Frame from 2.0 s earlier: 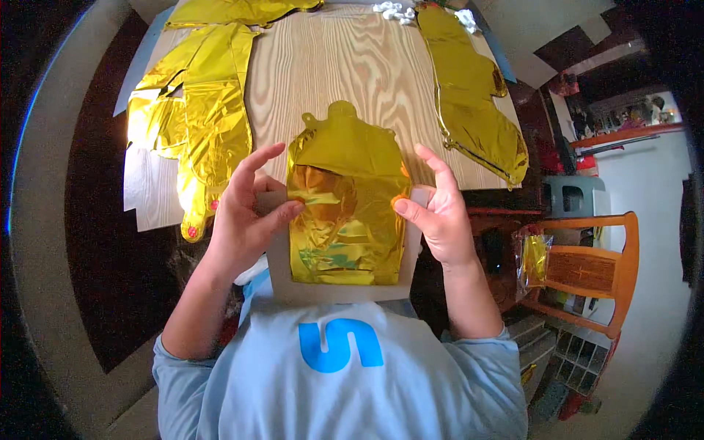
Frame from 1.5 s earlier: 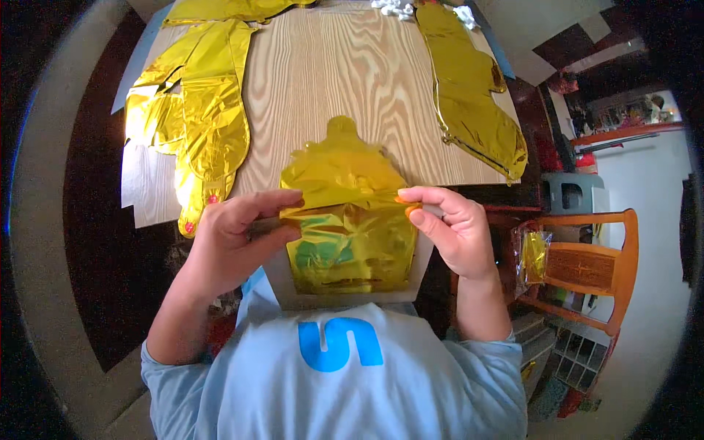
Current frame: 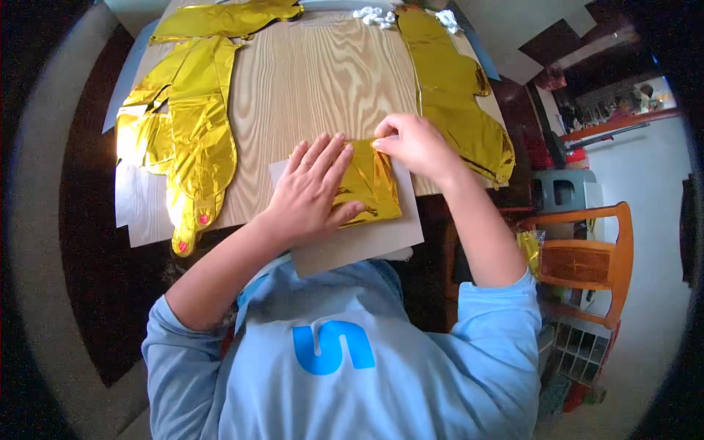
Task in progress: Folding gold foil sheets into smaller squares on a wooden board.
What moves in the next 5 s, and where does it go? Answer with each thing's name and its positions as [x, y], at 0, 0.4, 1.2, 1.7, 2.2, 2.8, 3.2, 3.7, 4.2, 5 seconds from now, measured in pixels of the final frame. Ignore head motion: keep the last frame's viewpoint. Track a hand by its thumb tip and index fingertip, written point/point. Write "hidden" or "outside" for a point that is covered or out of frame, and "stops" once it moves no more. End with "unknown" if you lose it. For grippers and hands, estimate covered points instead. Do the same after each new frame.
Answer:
gold foil balloon sheet: [354, 185] [350, 182] [354, 190] [360, 191] [362, 190] [347, 191] [331, 208] [324, 212] stops
grey cardboard folding board: [350, 206] [346, 203] [353, 207] [355, 206] [357, 207] [348, 209] [336, 222] [332, 224] stops
left hand: [358, 204]/[348, 145] [358, 203]/[346, 144] [357, 198]/[352, 141] [353, 208]/[361, 156] [353, 208]/[359, 157] [361, 196]/[352, 137] [373, 189]/[393, 156] [365, 186]/[386, 171] [353, 186]/[362, 175] [353, 173]/[364, 153]
right hand: [378, 140]/[385, 137] [396, 206]/[398, 218] [401, 208]/[405, 191] [407, 204]/[416, 184] [415, 203]/[424, 201] [398, 214]/[396, 205] [386, 217]/[386, 211] [383, 210]/[381, 207] [376, 213]/[376, 207] [378, 212]/[375, 206]

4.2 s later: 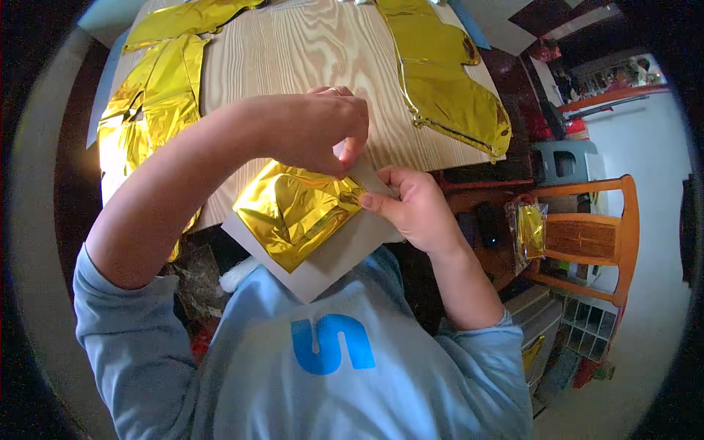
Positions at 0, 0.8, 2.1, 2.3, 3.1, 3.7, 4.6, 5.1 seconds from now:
gold foil balloon sheet: [299, 205] [300, 203] [309, 175] [309, 172] [309, 171] [306, 175] [313, 138] [313, 137]
grey cardboard folding board: [310, 217] [310, 215] [313, 186] [314, 183] [313, 182] [312, 185] [316, 156] [317, 156]
left hand: [333, 171]/[341, 158] [332, 157]/[343, 135] [316, 126]/[311, 130] [312, 126]/[310, 125] [303, 124]/[303, 126] [298, 135]/[312, 126] [293, 104]/[297, 81] [294, 112]/[292, 82]
right hand: [360, 197]/[360, 191] [362, 196]/[359, 190] [377, 187]/[375, 173] [378, 186]/[376, 169] [376, 185]/[378, 165] [376, 188]/[380, 167] [366, 130]/[373, 98] [304, 132]/[299, 96]

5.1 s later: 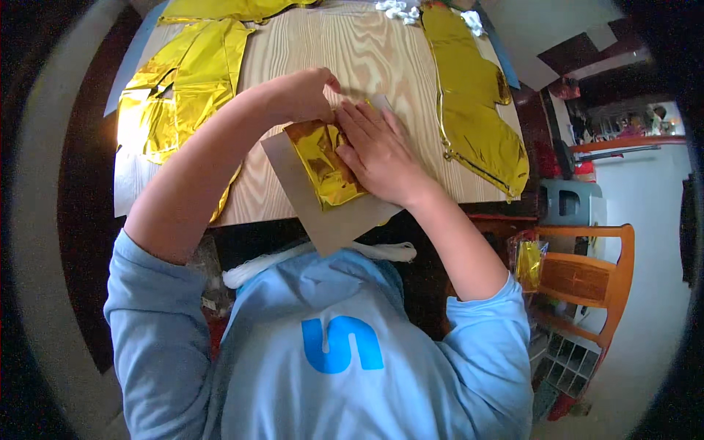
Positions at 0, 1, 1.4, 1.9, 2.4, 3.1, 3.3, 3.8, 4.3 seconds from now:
gold foil balloon sheet: [347, 151] [345, 154] [334, 151] [324, 150] [326, 150] [331, 152] [329, 152] [323, 154] [323, 150]
grey cardboard folding board: [348, 170] [349, 172] [337, 169] [331, 169] [330, 168] [336, 169] [335, 170] [328, 172] [328, 169]
left hand: [332, 122]/[332, 91] [294, 135]/[291, 144] [264, 131]/[254, 138] [314, 173]/[313, 121] [292, 220]/[319, 179] [287, 221]/[300, 193] [286, 219]/[297, 195] [347, 156]/[330, 103] [343, 164]/[301, 116]
right hand: [341, 146]/[342, 109] [339, 152]/[340, 110] [330, 151]/[338, 107] [326, 149]/[337, 105] [325, 148]/[336, 104] [345, 134]/[339, 105] [340, 143]/[339, 108] [326, 160]/[330, 110] [323, 158]/[330, 109]

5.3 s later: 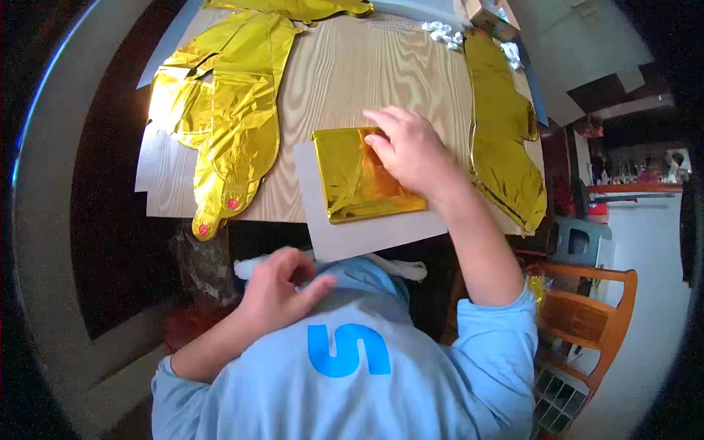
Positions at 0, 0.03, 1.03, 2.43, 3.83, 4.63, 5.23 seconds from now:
gold foil balloon sheet: [367, 173] [367, 172] [367, 191] [368, 179] [367, 180] [379, 178] [376, 176]
grey cardboard folding board: [370, 191] [370, 191] [360, 206] [362, 194] [361, 197] [376, 198] [373, 196]
left hand: [327, 280]/[310, 251] [330, 280]/[317, 258] [313, 249]/[321, 250] [369, 176]/[370, 135] [345, 181]/[333, 126] [363, 213]/[379, 150] [353, 215]/[375, 158]
right hand: [371, 136]/[368, 114] [368, 135]/[365, 115] [365, 155]/[365, 158] [369, 136]/[371, 133] [455, 199]/[462, 190] [423, 231]/[441, 213] [421, 212]/[423, 192]

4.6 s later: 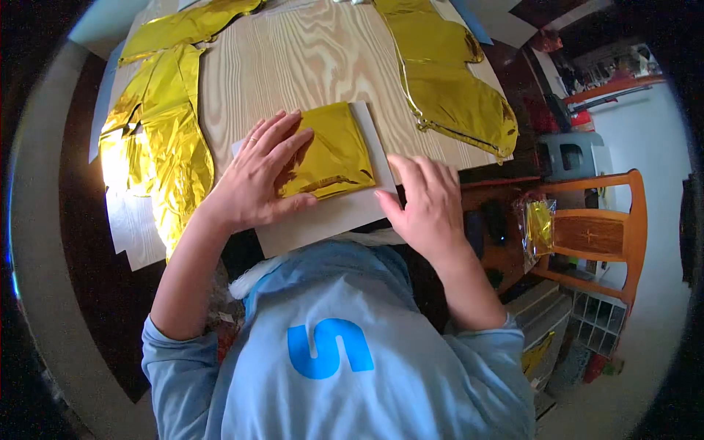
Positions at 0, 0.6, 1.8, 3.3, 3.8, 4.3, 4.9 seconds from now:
left hand: [311, 196]/[306, 128] [301, 201]/[301, 138] [284, 190]/[293, 168] [284, 194]/[294, 167] [318, 239]/[321, 181] [339, 263]/[307, 194] [372, 171]/[332, 113]
right hand: [381, 193]/[394, 168] [369, 174]/[362, 153] [368, 184]/[364, 171] [319, 166]/[328, 114] [323, 169]/[328, 113] [320, 166]/[326, 114] [319, 175]/[320, 117]

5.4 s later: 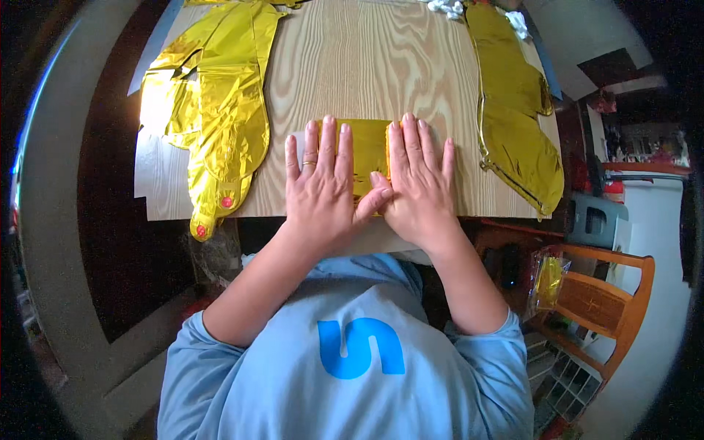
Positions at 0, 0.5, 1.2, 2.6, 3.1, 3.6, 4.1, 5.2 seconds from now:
left hand: [386, 190]/[343, 126] [373, 185]/[326, 127] [383, 193]/[345, 129] [363, 129]/[343, 120] [372, 124]/[356, 116] [382, 127]/[355, 124] [331, 119]/[301, 119] [368, 136]/[353, 140]
right hand: [374, 175]/[398, 124] [373, 173]/[398, 123] [375, 176]/[399, 124] [376, 169]/[400, 122] [377, 170]/[404, 123] [380, 173]/[410, 126] [377, 175]/[405, 126] [437, 228]/[441, 223]

